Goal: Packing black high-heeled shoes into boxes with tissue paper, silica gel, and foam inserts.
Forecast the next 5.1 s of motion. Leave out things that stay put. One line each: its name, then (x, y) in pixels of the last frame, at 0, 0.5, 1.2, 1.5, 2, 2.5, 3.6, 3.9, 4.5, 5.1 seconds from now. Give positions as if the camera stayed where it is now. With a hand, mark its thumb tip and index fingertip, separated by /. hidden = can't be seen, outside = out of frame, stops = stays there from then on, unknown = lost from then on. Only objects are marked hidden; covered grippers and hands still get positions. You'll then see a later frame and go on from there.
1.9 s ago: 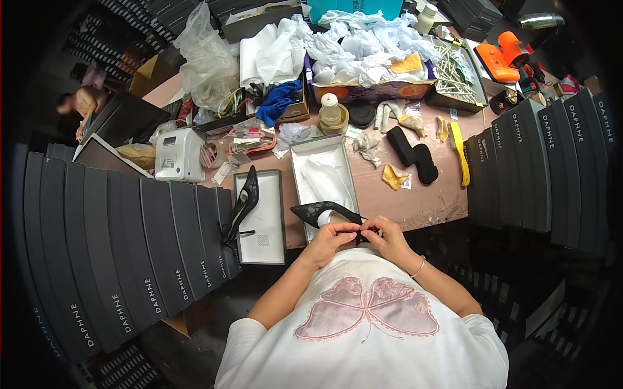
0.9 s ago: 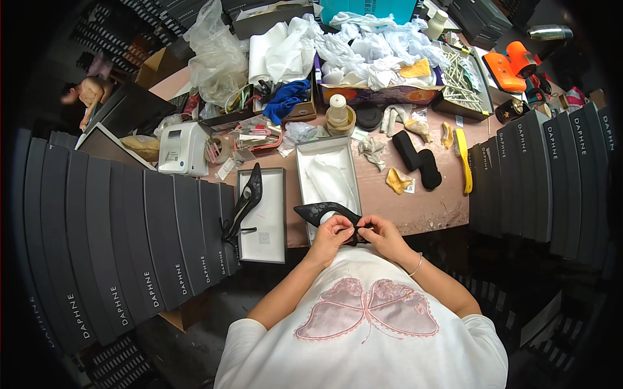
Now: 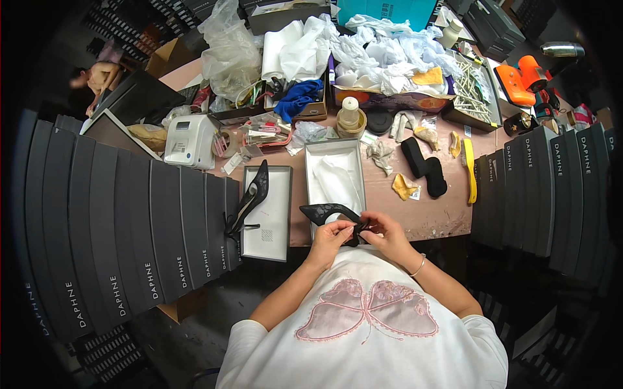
left hand: (351, 229)/(354, 225) (352, 236)/(353, 235) (348, 234)/(351, 230) (357, 236)/(356, 231) (346, 240)/(348, 234) (343, 243)/(346, 242) (340, 244)/(342, 245) (337, 244)/(338, 245) (342, 253)/(341, 251) (343, 253)/(342, 252)
right hand: (363, 234)/(362, 218) (375, 216)/(371, 222) (376, 212)/(374, 212) (375, 214)/(372, 214) (372, 229)/(365, 218) (368, 219)/(371, 222) (372, 224)/(373, 219) (373, 221)/(374, 218) (362, 233)/(355, 224) (370, 223)/(373, 216)

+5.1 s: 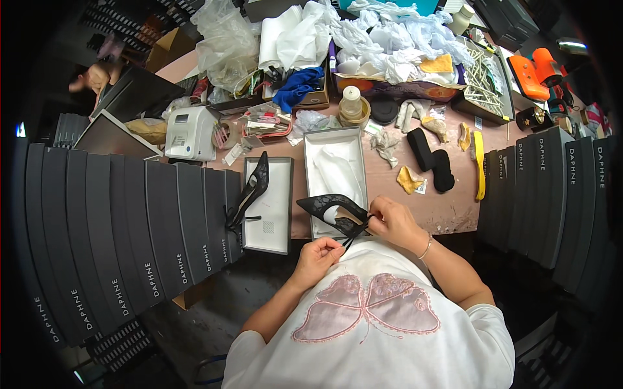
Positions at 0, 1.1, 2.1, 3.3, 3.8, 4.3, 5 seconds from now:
black lace high-heeled shoe: (335, 209) (336, 209) (341, 213) (316, 232) (297, 206) (291, 197) (339, 237)
black oblong sponge: (421, 149) (421, 149) (421, 149) (421, 149) (421, 149) (421, 149) (407, 150)
left hand: (342, 250)/(341, 249) (345, 248)/(343, 248) (352, 245)/(354, 236) (289, 208)/(323, 213) (271, 188)/(306, 182) (277, 166)/(303, 162) (320, 204)/(346, 197)
right hand: (371, 221)/(374, 213) (373, 218)/(375, 212) (375, 216)/(374, 197) (311, 206)/(311, 196) (312, 214)/(327, 172) (310, 254)/(308, 226) (407, 157)/(411, 142)

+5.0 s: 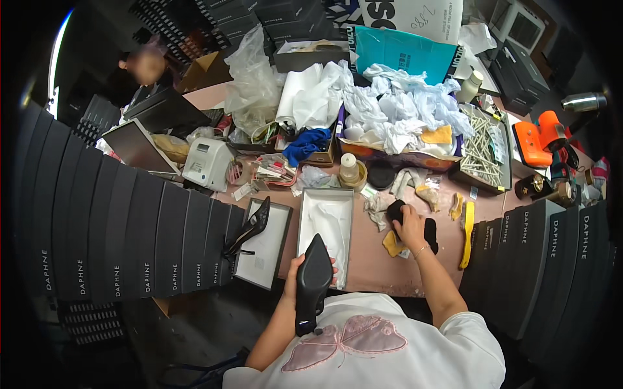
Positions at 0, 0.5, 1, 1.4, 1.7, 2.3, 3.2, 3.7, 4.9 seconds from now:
black lace high-heeled shoe: (312, 284) (314, 283) (310, 287) (295, 282) (292, 267) (293, 279) (327, 238) stops
black lace high-heeled shoe: (249, 228) (249, 228) (249, 228) (249, 228) (249, 228) (249, 228) (253, 223) (250, 228) (293, 282)
black oblong sponge: (398, 214) (379, 183) (308, 242) (290, 245) (306, 301) (340, 307) (396, 216) (395, 192) (317, 322)
left hand: (301, 254)/(326, 251) (301, 251)/(327, 250) (293, 256)/(316, 254) (279, 242)/(301, 242) (273, 233)/(295, 239) (283, 268)/(292, 267) (268, 248)/(255, 228) (255, 248)/(254, 232) (277, 276)/(310, 277)
right hand: (396, 221)/(403, 207) (379, 194)/(377, 180) (308, 266)/(313, 261) (292, 258)/(292, 252) (297, 296)/(284, 291) (335, 307)/(328, 298) (393, 215)/(397, 203) (386, 188)/(387, 173) (308, 315)/(302, 309)

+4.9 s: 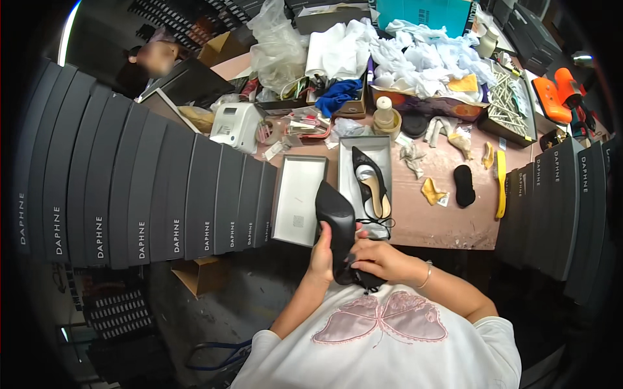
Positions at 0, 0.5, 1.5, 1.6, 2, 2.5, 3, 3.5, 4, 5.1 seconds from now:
black lace high-heeled shoe: (371, 185) (371, 185) (371, 185) (365, 182) (410, 173) (404, 198) (404, 198) (404, 198) (404, 198) (401, 229)
black lace high-heeled shoe: (338, 229) (305, 211) (303, 193) (307, 197) stops
black oblong sponge: (364, 272) (331, 244) (429, 168) stops
thin white shoe bag: (351, 194) (351, 194) (351, 194) (351, 194) (351, 194) (372, 187) (313, 211) (341, 192) (353, 206) (376, 183)
left hand: (321, 224)/(354, 223) (294, 208)/(317, 200) (302, 201)/(295, 195) (303, 203)/(294, 194) (350, 191)/(347, 179) (356, 178)/(358, 176) (289, 183)/(305, 174) (322, 209)/(321, 207) (329, 229)/(331, 216) (377, 203)/(378, 190)
right hand: (355, 264)/(350, 256) (352, 253)/(342, 242) (379, 201)/(384, 171) (368, 210)/(369, 183) (417, 206)/(415, 179) (391, 217)/(401, 181) (335, 211)/(335, 199) (357, 198)/(364, 168) (375, 237)/(379, 199) (429, 231)/(414, 232)

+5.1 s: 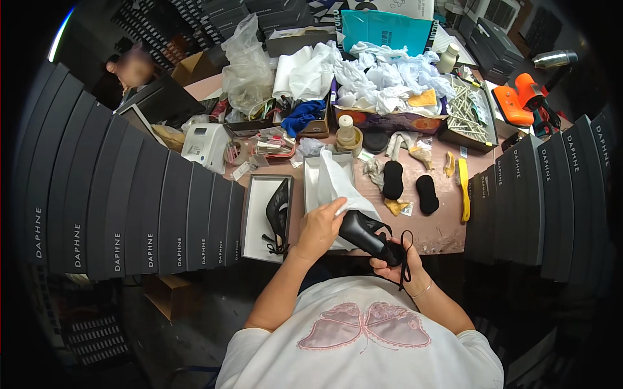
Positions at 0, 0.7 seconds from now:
black lace high-heeled shoe: (368, 236) (388, 231)
thin white shoe bag: (341, 193) (388, 218)
left hand: (343, 212)/(342, 199) (394, 291)/(413, 281)

